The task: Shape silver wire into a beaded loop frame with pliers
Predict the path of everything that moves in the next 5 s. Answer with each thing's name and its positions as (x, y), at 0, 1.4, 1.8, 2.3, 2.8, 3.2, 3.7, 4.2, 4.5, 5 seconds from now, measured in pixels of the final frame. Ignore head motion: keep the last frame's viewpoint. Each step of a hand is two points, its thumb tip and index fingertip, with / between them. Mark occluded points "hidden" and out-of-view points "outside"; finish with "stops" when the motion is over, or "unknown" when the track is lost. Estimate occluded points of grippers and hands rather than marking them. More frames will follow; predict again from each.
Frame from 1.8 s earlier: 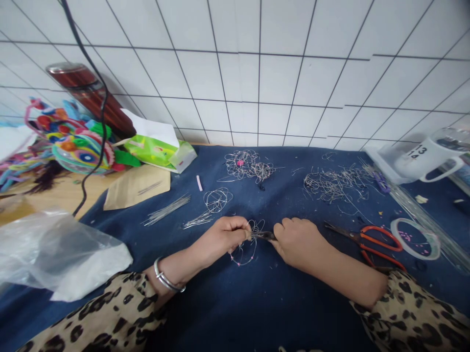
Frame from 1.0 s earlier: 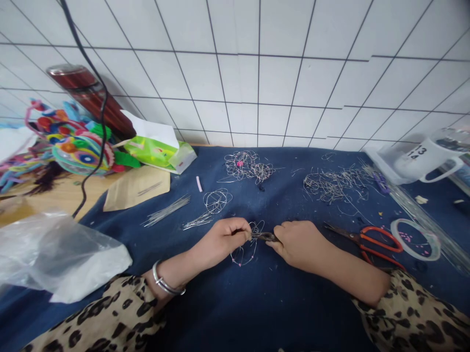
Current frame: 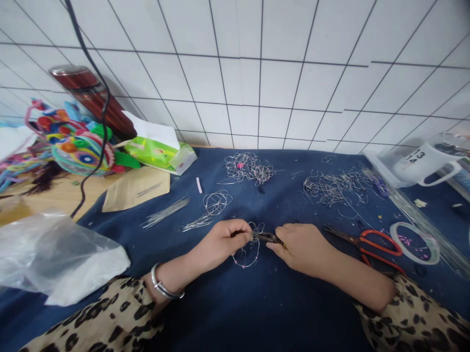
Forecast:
beaded silver wire loop frame: (248, 245) (250, 243) (249, 243) (249, 245) (248, 247) (248, 246) (251, 243) (251, 243) (252, 242) (254, 237)
left hand: (252, 235)/(253, 243) (250, 234)/(251, 239) (249, 234)/(251, 240) (251, 236)/(252, 243) (252, 238)/(252, 245) (252, 238)/(252, 244) (254, 235)/(253, 241) (254, 232)/(253, 239) (255, 237)/(255, 237) (253, 231)/(255, 228)

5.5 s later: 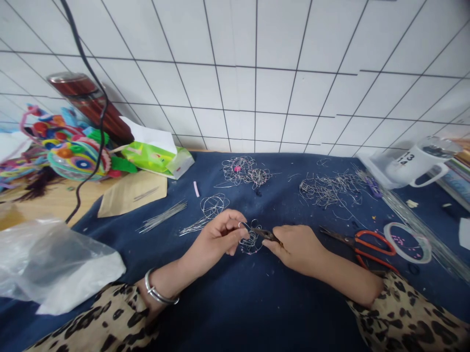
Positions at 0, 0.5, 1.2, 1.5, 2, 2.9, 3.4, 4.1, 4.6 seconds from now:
left hand: (246, 230)/(246, 221) (246, 230)/(248, 232) (249, 236)/(253, 235) (249, 236)/(254, 237) (244, 238)/(248, 243) (241, 241)/(246, 246) (246, 237)/(250, 242) stops

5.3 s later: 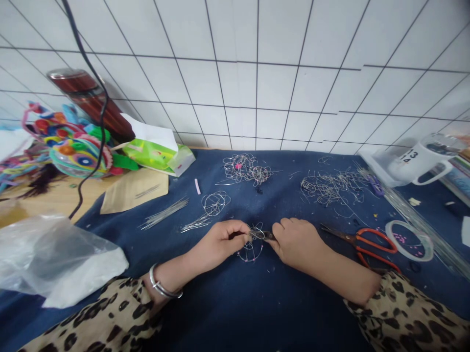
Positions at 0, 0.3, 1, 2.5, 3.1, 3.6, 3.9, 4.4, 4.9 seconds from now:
right hand: (269, 238)/(280, 237) (269, 239)/(279, 237) (271, 236)/(280, 234) (267, 245)/(281, 247) (268, 241)/(278, 240) (270, 239)/(280, 237) (269, 240)/(279, 239) (267, 244)/(283, 249) (267, 245)/(283, 250)

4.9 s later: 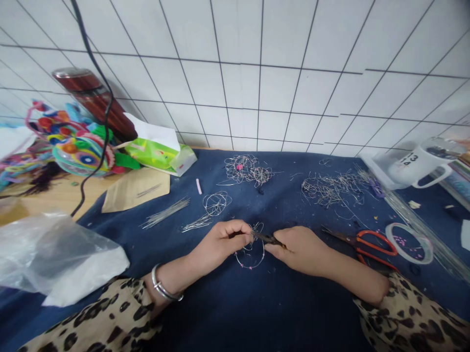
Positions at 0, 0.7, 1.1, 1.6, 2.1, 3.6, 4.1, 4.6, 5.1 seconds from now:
right hand: (268, 246)/(284, 251) (272, 242)/(282, 239) (275, 241)/(284, 238) (275, 242)/(283, 239) (274, 243)/(282, 240) (271, 246)/(281, 243) (269, 247)/(281, 246) stops

